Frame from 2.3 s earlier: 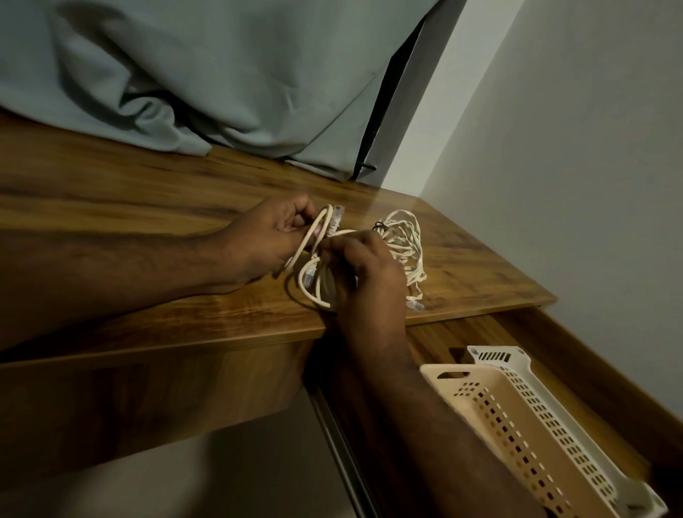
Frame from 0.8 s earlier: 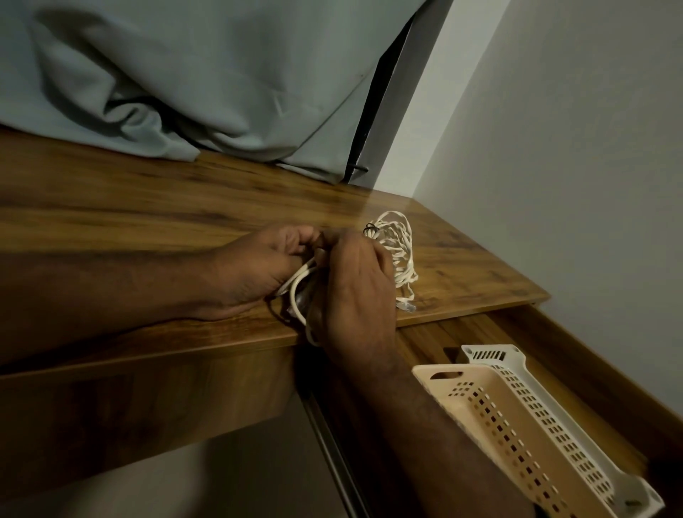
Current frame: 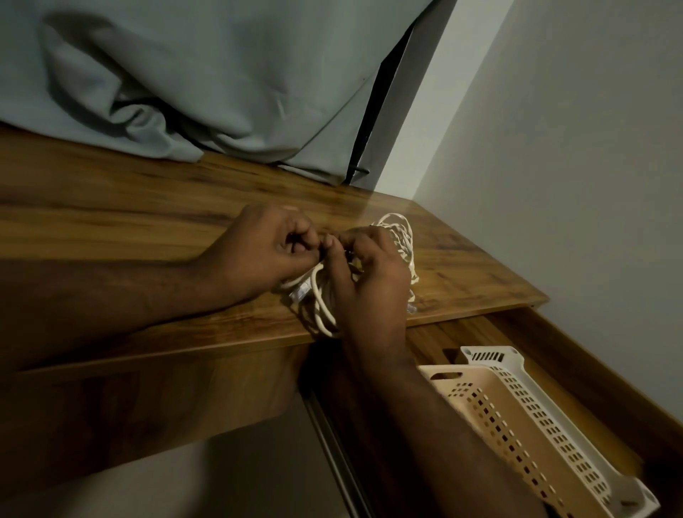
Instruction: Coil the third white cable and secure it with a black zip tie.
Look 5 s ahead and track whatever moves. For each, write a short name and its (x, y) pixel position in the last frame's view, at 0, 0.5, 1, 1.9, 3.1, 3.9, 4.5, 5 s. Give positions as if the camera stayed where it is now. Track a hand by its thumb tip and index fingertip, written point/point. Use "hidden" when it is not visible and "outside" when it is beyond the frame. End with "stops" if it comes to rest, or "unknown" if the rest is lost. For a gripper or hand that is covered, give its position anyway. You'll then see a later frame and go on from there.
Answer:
coiled white cable: (315, 293) (317, 277) (313, 280) (316, 278) (318, 278) (316, 274) (314, 260) (321, 263)
left hand: (316, 253)/(315, 255) (311, 258)/(315, 254) (305, 267)/(314, 260) (312, 264)/(318, 267) (320, 264)/(318, 265) (322, 261)/(320, 267) (332, 254)/(346, 220) (344, 258)/(358, 228)
right hand: (335, 242)/(331, 241) (325, 249)/(329, 245) (320, 259)/(324, 248) (327, 258)/(336, 250) (326, 263)/(333, 252) (329, 250)/(332, 260) (336, 243)/(338, 256) (345, 237)/(338, 249)

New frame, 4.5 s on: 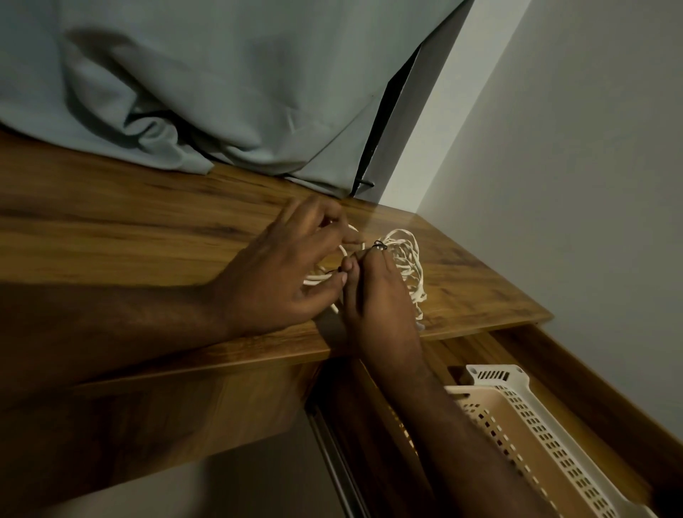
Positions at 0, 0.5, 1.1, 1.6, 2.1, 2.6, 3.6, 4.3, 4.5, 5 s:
coiled white cable: (326, 278) (333, 281) (331, 290) (330, 290) (333, 297) (338, 300) (346, 306) (352, 295) (347, 289) (347, 297)
black zip tie: (334, 270) (346, 271) (347, 274) (339, 274) (345, 268) (347, 272) (341, 276) (349, 274) (345, 265) (346, 272)
left hand: (344, 274)/(358, 239) (356, 278)/(370, 247) (359, 338)/(381, 246) (325, 287)/(364, 256) (323, 277)/(368, 243) (332, 275)/(365, 252) (350, 282)/(369, 261) (341, 279)/(360, 271) (346, 268)/(346, 272) (343, 274)/(349, 272)
right hand: (347, 262)/(349, 273) (358, 256)/(349, 267) (361, 253)/(349, 261) (355, 252)/(343, 263) (370, 250)/(360, 264) (361, 249)/(351, 264) (365, 254)/(360, 265) (376, 246)/(368, 258) (371, 246)/(365, 257) (375, 244)/(361, 259)

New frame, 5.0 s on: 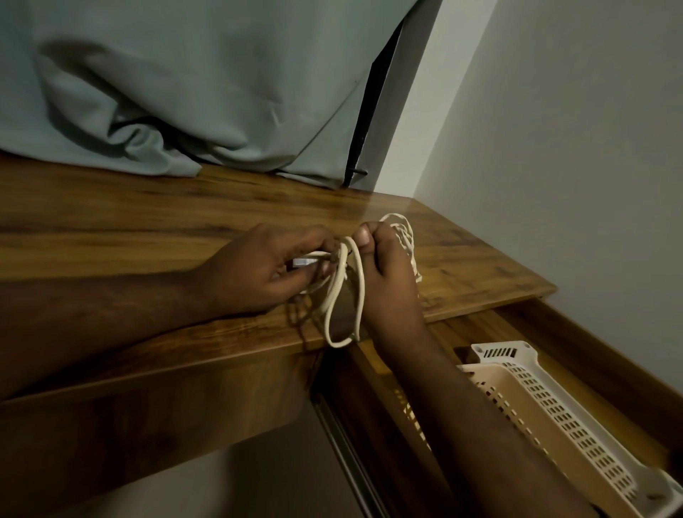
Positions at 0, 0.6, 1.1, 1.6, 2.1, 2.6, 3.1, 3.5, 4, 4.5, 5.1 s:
coiled white cable: (337, 283) (344, 296) (342, 297) (339, 288) (336, 289) (336, 292) (337, 290) (337, 283) stops
left hand: (330, 261)/(337, 258) (339, 278)/(356, 255) (342, 276)/(352, 261) (337, 266)/(351, 248) (334, 263)/(353, 250) (336, 267)/(353, 248) (337, 267)/(356, 244) (334, 259)/(341, 251) (334, 260)/(339, 252) (335, 264)/(337, 245) (331, 266)/(333, 247)
right hand: (361, 228)/(349, 244) (358, 228)/(348, 245) (360, 232)/(350, 247) (349, 234)/(340, 254) (361, 233)/(357, 253) (350, 234)/(339, 250) (352, 236)/(337, 243) (349, 243)/(343, 239) (350, 243)/(340, 245) (338, 255)/(338, 250) (333, 261)/(335, 255)

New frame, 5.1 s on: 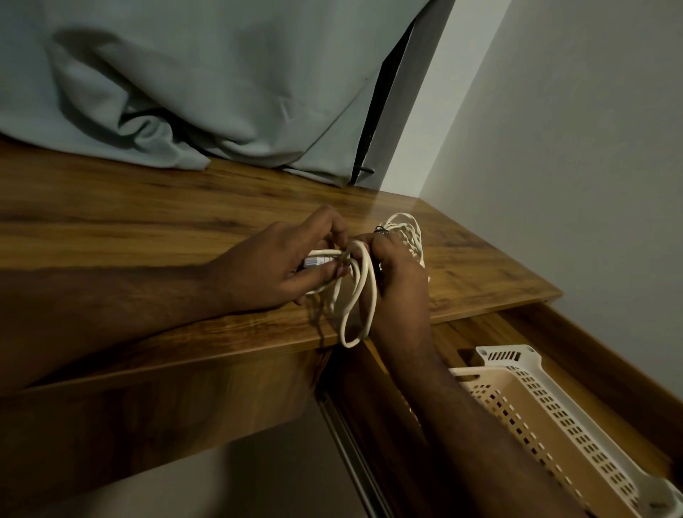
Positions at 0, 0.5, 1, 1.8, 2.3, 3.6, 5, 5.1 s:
coiled white cable: (351, 284) (350, 285) (349, 285) (350, 285) (351, 285) (351, 282) (333, 291) (334, 291)
black zip tie: (345, 257) (344, 257) (342, 259) (341, 258) (342, 259) (342, 255) (355, 264) (357, 263)
left hand: (341, 265)/(344, 245) (340, 265)/(341, 247) (343, 268)/(338, 249) (348, 266)/(364, 245) (346, 264)/(350, 251) (341, 261)/(335, 240) (335, 293)/(346, 253) (342, 277)/(351, 251)
right hand: (343, 259)/(345, 253) (330, 276)/(338, 258) (326, 277)/(336, 263) (336, 261)/(359, 217) (339, 263)/(347, 249) (354, 259)/(358, 250) (363, 257)/(367, 257) (363, 258)/(367, 261)

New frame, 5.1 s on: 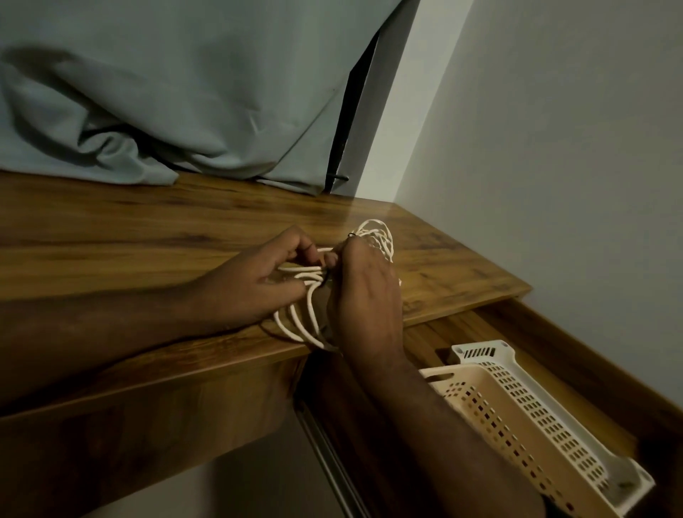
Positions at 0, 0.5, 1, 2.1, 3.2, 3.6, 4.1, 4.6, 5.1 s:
coiled white cable: (304, 301) (306, 292) (298, 294) (289, 289) (287, 275) stops
black zip tie: (326, 272) (335, 276) (328, 268) (319, 260) (312, 247) stops
left hand: (309, 287)/(320, 261) (328, 286)/(331, 273) (324, 269)/(335, 252) (310, 263)/(326, 251) (302, 250)/(309, 241) (305, 251)/(312, 241) (306, 253)/(315, 244) (305, 257)/(309, 250) (302, 256)/(313, 244)
right hand: (332, 267)/(336, 270) (344, 239)/(345, 254) (334, 245)/(333, 256) (329, 240)/(328, 250) (322, 245)/(319, 254) (316, 249)/(321, 246) (322, 251)/(325, 242) (325, 252)/(323, 237) (323, 254)/(325, 246)

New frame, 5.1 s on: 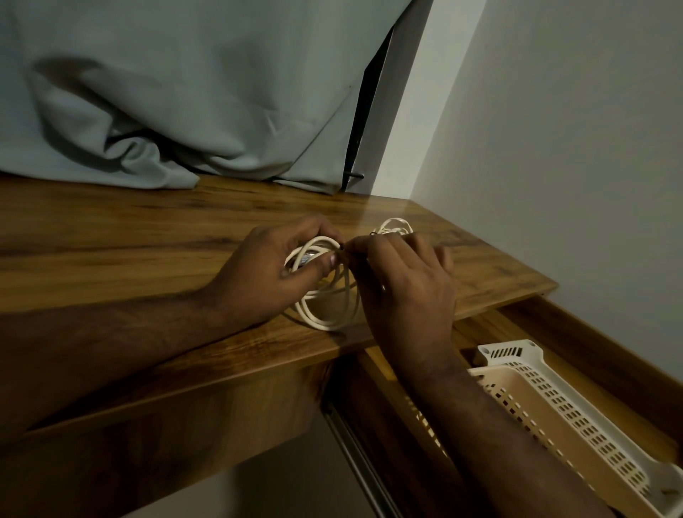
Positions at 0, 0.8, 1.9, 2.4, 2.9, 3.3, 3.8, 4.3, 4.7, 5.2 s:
left hand: (331, 258)/(342, 245) (336, 257)/(347, 241) (338, 262)/(350, 243) (340, 265)/(352, 247) (344, 266)/(340, 239) (337, 257)/(331, 237) (333, 262)/(332, 241) (336, 262)/(332, 239) (345, 259)/(333, 235) (344, 266)/(338, 236)
right hand: (353, 256)/(355, 247) (354, 256)/(361, 251) (358, 257)/(360, 237) (360, 254)/(361, 238) (358, 258)/(354, 241) (347, 248)/(343, 249) (347, 258)/(348, 255) (346, 255)/(348, 254) (341, 256)/(350, 218) (340, 289)/(340, 240)

